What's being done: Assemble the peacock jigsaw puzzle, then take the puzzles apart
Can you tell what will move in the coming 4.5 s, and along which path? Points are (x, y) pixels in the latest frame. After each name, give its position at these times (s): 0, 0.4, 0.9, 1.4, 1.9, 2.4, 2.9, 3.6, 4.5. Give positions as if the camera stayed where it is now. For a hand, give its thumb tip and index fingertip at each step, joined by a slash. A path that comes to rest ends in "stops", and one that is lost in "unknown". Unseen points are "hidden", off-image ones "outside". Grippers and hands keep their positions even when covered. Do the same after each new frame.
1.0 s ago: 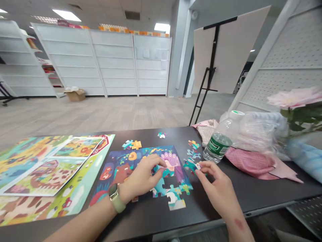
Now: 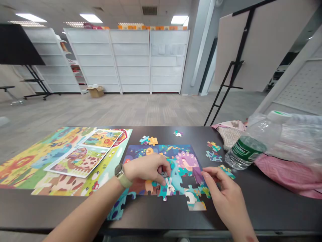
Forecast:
left hand: (165, 186)/(169, 178) (164, 185)/(169, 176) (164, 183)/(171, 184) (163, 183)/(168, 180) (164, 183)/(165, 178) (166, 202)/(166, 177) (163, 200)/(165, 177) (162, 188)/(162, 191) (165, 187)/(165, 179)
right hand: (205, 173)/(202, 174) (202, 174)/(200, 174) (200, 175)/(197, 175) (200, 175)/(197, 176) (200, 175)/(196, 175) (199, 176)/(195, 177) (198, 176)/(194, 176) (197, 176)/(192, 175) (174, 133)/(177, 131)

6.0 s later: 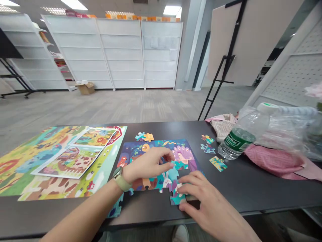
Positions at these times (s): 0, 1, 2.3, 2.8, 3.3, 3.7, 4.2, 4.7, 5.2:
white, teal and purple puzzle piece: (176, 190) (181, 192) (182, 195) (183, 197) (181, 197) (182, 196) (180, 195) stops
light blue and teal puzzle piece: (140, 136) (140, 136) (140, 136) (140, 136) (140, 136) (140, 136) (140, 136) (139, 136) (166, 158)
left hand: (174, 165)/(174, 163) (177, 187)/(179, 179) (177, 188)/(181, 193) (179, 203)/(182, 197) (158, 188)/(183, 197) (160, 192)/(183, 198) (151, 137)/(153, 133) (142, 141)/(145, 133) (170, 156)/(161, 152)
right hand: (182, 203)/(177, 198) (190, 201)/(188, 189) (197, 205)/(188, 185) (194, 208)/(191, 187) (195, 211)/(194, 193) (194, 210)/(193, 192) (201, 162)/(195, 161) (198, 162)/(194, 157) (195, 168)/(190, 160)

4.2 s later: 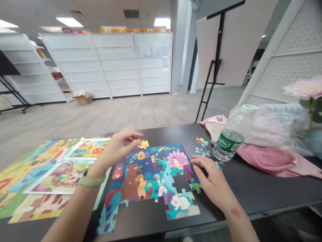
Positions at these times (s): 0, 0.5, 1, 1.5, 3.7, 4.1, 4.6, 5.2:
light blue and teal puzzle piece: (136, 145) (135, 145) (160, 165) (175, 174) (181, 182) stops
yellow-leaf corner puzzle piece: (217, 165) (217, 165) (217, 165) (217, 165) (193, 177) (203, 167) (180, 186) (203, 174)
left hand: (144, 145)/(146, 141) (138, 149)/(141, 140) (164, 162)/(155, 160) (167, 172)/(169, 170) (153, 183)/(162, 164) stops
right hand: (195, 166)/(191, 165) (193, 167)/(190, 162) (189, 173)/(184, 166) (188, 179)/(183, 175) (194, 179)/(193, 165) (202, 168)/(204, 159) (183, 181)/(189, 182) (205, 175)/(200, 164)

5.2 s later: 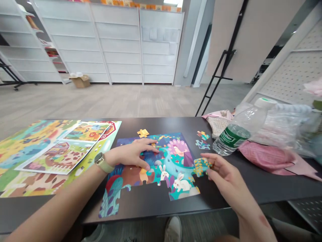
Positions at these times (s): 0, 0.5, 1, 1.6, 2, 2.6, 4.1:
yellow-leaf corner puzzle piece: (201, 166) (208, 168) (208, 185) (202, 183) (202, 190) stops
orange, brown and teal puzzle piece: (203, 135) (203, 135) (203, 135) (203, 135) (203, 135) (195, 125) hidden
left hand: (150, 171)/(160, 152) (151, 170)/(160, 153) (151, 170)/(161, 153) (151, 171)/(161, 153) (150, 174)/(160, 154) (140, 135)/(142, 121) (155, 185)/(163, 167)
right hand: (204, 167)/(200, 156) (209, 162)/(205, 158) (205, 176)/(200, 178) (197, 178)/(199, 173) (207, 147)/(201, 143) (192, 127)/(193, 125) (204, 158)/(199, 146)

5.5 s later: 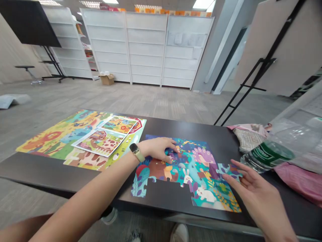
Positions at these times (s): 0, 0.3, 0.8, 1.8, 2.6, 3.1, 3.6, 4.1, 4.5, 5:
orange, brown and teal puzzle piece: hidden hidden hidden hidden (206, 180) (180, 185) (170, 190) (172, 192) stops
blue leaf-pattern puzzle piece: (229, 171) (204, 176) (153, 184) (157, 190) stops
left hand: (171, 163)/(179, 154) (173, 162)/(181, 155) (175, 161)/(181, 154) (176, 161)/(182, 155) (159, 185)/(176, 149) (158, 183)/(176, 149) (161, 184)/(177, 151) (174, 167)/(188, 159) (191, 198)/(197, 194) (191, 197)/(192, 182)
right hand: (224, 175)/(230, 162) (200, 179)/(201, 166) (153, 184)/(152, 182) (201, 180)/(196, 171) (205, 181)/(201, 174) (183, 194)/(176, 182) (169, 197)/(162, 189) (207, 175)/(202, 171) (207, 176)/(199, 175) (200, 186)/(192, 180)

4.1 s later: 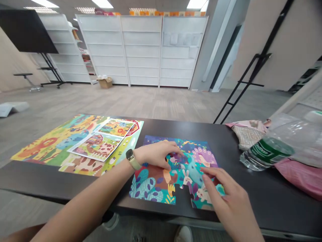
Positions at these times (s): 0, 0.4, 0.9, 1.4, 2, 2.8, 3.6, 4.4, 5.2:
peacock jigsaw puzzle: (179, 167) (179, 167) (179, 167) (179, 167) (179, 167) (177, 157) (178, 149) stops
farm jigsaw puzzle: (106, 149) (106, 149) (106, 149) (106, 149) (106, 149) (108, 145) (124, 144) (130, 143) (130, 143)
lion and elephant jigsaw puzzle: (59, 139) (59, 139) (59, 139) (59, 139) (59, 139) (59, 139) (59, 139) (59, 135) (75, 140)
puzzle reference picture sheets: (104, 139) (104, 139) (104, 139) (104, 139) (104, 139) (98, 138) (119, 138) (157, 169) hidden
left hand: (172, 169)/(186, 159) (189, 201)/(195, 196) (189, 200)/(190, 183) (190, 177)/(189, 177) (183, 163)/(187, 163) (107, 153)/(113, 143) (126, 162)/(121, 143) (89, 142)/(85, 133) (108, 155)/(102, 142)
right hand: (205, 176)/(200, 172) (204, 176)/(197, 176) (198, 187)/(190, 181) (187, 202)/(181, 194) (181, 190)/(180, 177) (176, 160)/(184, 150) (168, 149)/(177, 142) (166, 200)/(161, 179) unknown

